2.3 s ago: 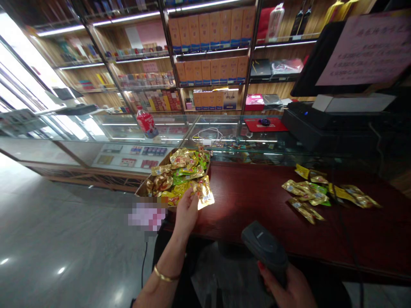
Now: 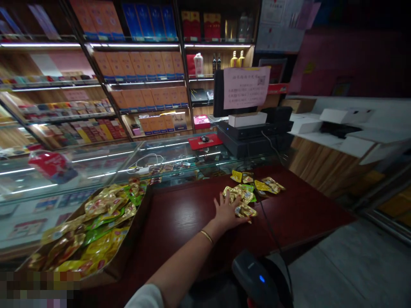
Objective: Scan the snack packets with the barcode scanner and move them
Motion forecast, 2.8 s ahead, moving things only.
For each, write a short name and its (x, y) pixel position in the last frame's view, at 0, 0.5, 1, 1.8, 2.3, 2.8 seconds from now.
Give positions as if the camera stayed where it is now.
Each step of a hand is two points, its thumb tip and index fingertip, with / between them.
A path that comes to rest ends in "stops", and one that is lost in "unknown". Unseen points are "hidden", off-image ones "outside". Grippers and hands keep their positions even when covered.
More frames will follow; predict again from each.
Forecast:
pile of gold snack packets: (241, 199) (257, 194) (257, 198) stops
left hand: (250, 222)/(240, 196) (267, 213)/(258, 190) (200, 246)/(198, 225) (192, 258)/(186, 238) stops

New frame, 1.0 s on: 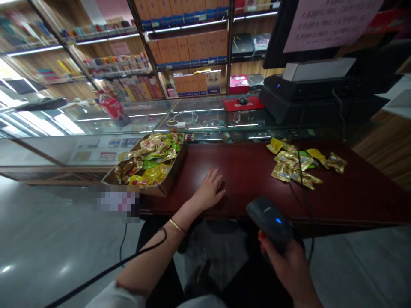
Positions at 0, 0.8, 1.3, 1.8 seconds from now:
left hand: (226, 192)/(225, 176) (218, 197)/(214, 183) stops

